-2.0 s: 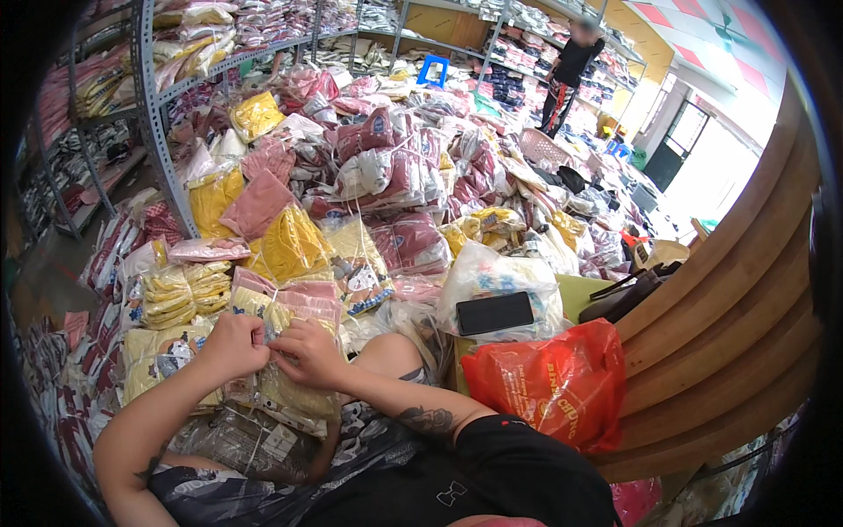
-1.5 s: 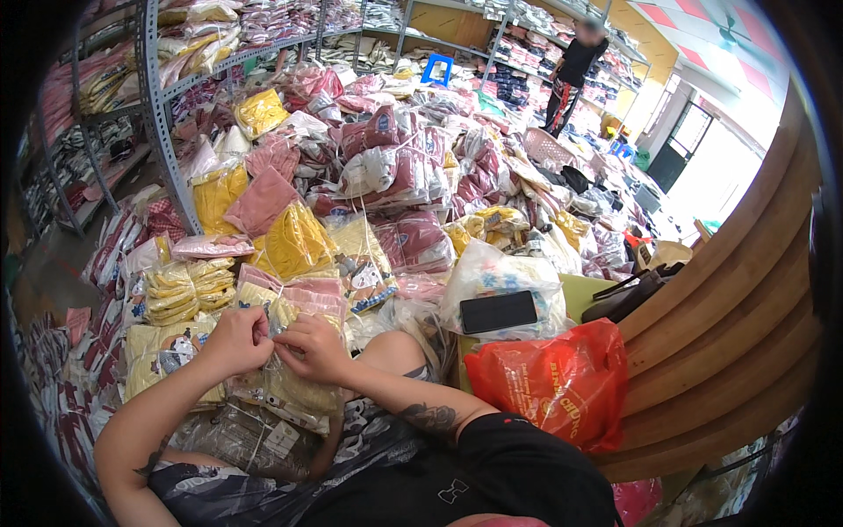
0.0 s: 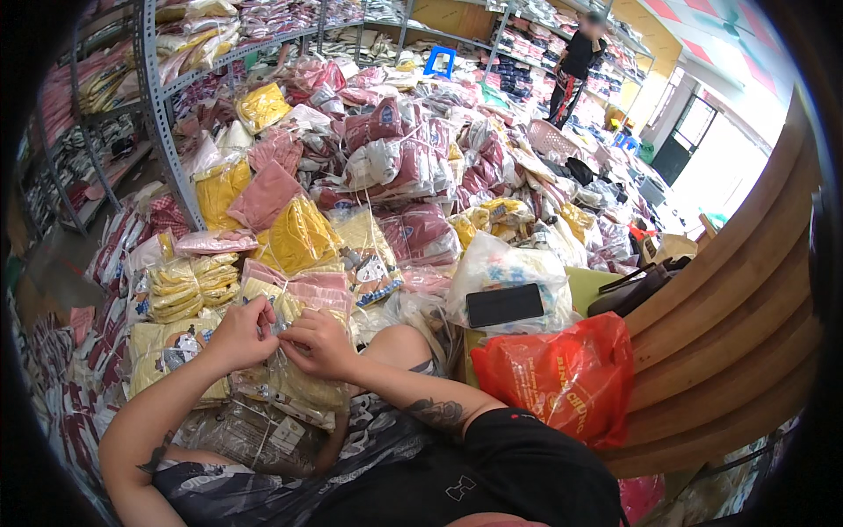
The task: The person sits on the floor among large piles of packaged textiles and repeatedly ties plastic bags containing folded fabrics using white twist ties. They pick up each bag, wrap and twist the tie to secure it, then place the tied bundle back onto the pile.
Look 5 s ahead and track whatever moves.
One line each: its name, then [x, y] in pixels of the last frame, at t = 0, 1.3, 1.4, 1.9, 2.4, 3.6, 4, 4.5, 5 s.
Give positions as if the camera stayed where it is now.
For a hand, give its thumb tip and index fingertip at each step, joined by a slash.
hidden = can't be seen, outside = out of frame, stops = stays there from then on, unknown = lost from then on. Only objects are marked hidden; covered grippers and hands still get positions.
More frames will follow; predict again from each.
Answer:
right hand: [287, 344]/[284, 339] [286, 346]/[283, 338] [286, 347]/[282, 338] [285, 347]/[279, 336] [291, 330]/[286, 313] [290, 331]/[289, 305] [288, 334]/[282, 311] [289, 338]/[282, 314] [288, 326]/[285, 305]

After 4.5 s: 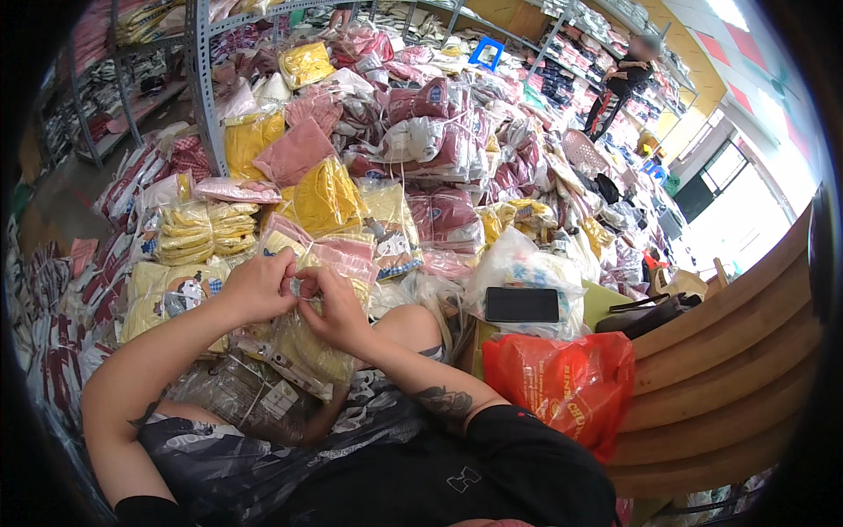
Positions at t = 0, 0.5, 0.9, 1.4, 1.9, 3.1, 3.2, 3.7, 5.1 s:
white plastic tie string: [296, 290] [296, 285] [295, 270] [280, 270] [299, 281] [304, 281] [306, 281] [307, 288] [301, 291]
left hand: [289, 293]/[284, 276] [288, 292]/[282, 281] [289, 284]/[285, 273] [276, 278]/[266, 272] [297, 295]/[289, 278] [301, 289]/[295, 276] [301, 291]/[295, 277] [303, 293]/[294, 281] [296, 298]/[286, 282]
right hand: [303, 301]/[301, 275] [305, 288]/[305, 265] [300, 275]/[295, 236] [291, 284]/[278, 246] [306, 300]/[306, 262] [307, 293]/[317, 268] [307, 295]/[317, 269] [304, 302]/[308, 278] [303, 301]/[301, 286]

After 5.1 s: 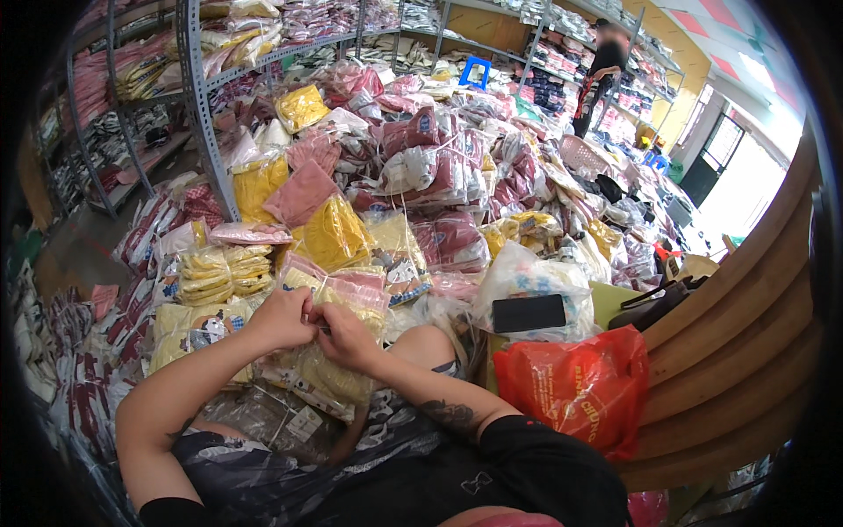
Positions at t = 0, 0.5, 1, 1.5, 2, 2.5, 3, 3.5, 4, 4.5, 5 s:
white plastic tie string: [316, 320] [314, 322] [317, 319] [315, 319] [316, 319] [328, 313] [334, 313] [337, 316] [322, 324] [312, 315] [313, 313]
left hand: [312, 327]/[302, 313] [310, 327]/[302, 322] [310, 331]/[300, 321] [290, 316]/[280, 314] [306, 313]/[308, 302] [316, 317]/[319, 296] [324, 321]/[320, 295] [322, 324]/[315, 300] [314, 328]/[303, 318] [309, 319]/[302, 309] [307, 314]/[304, 303]
right hand: [319, 329]/[316, 315] [319, 327]/[319, 315] [320, 327]/[315, 317] [326, 312]/[330, 301] [327, 317]/[333, 301] [330, 316]/[337, 303] [331, 314]/[338, 302] [327, 322]/[329, 311] [317, 329]/[318, 314] stops

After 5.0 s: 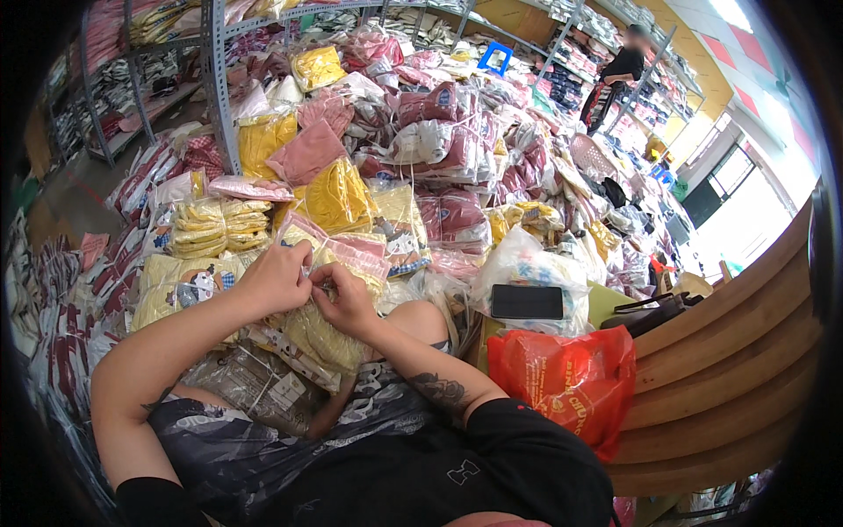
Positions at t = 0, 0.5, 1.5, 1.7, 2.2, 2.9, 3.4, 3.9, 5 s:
left hand: [302, 276]/[301, 263] [304, 280]/[302, 261] [298, 280]/[291, 275] [296, 285]/[291, 279] [294, 280]/[285, 278] [297, 273]/[296, 266] [302, 270]/[301, 270] [302, 284]/[296, 277] [296, 281]/[300, 271]

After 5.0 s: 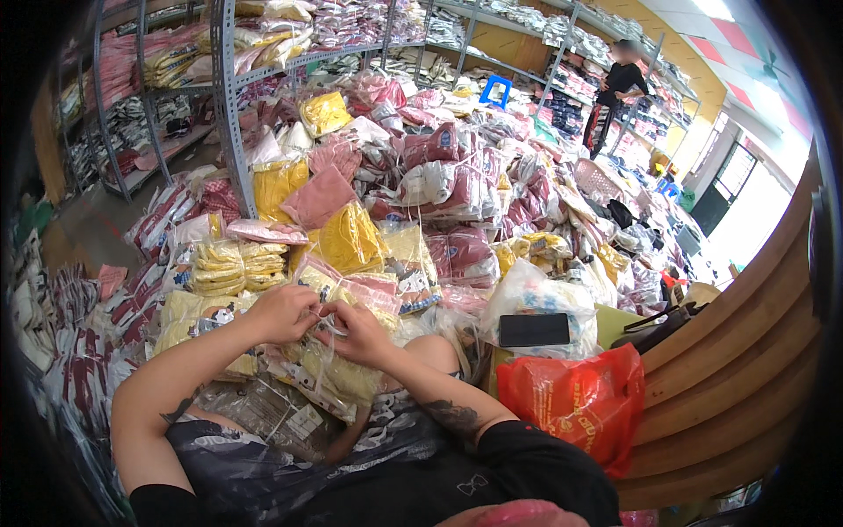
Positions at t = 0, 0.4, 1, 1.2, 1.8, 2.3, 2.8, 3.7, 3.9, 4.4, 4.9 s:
bundle of bagged yellow and pink clothes: [335, 353] [341, 328] [343, 333] [353, 327] [339, 340] [343, 329] [333, 338] [319, 380] [313, 377] [299, 393] [299, 393]
white plastic tie string: [323, 320] [299, 277] hidden hidden hidden [343, 319] [320, 311] [86, 310] [64, 301] hidden hidden
left hand: [313, 317]/[316, 308] [227, 239]/[227, 247] [327, 399]/[308, 349] [291, 362]/[277, 316] [248, 350]/[236, 319] [318, 344]/[334, 332] [298, 322]/[309, 306] unknown
right hand: [321, 331]/[326, 309] [352, 292]/[363, 268] [359, 311]/[367, 288] [373, 309]/[381, 285] [367, 332]/[377, 296] [367, 352]/[375, 289] [361, 368]/[370, 307] [381, 395]/[344, 341] [377, 396]/[341, 338] [313, 384]/[317, 350] [309, 381]/[316, 355]

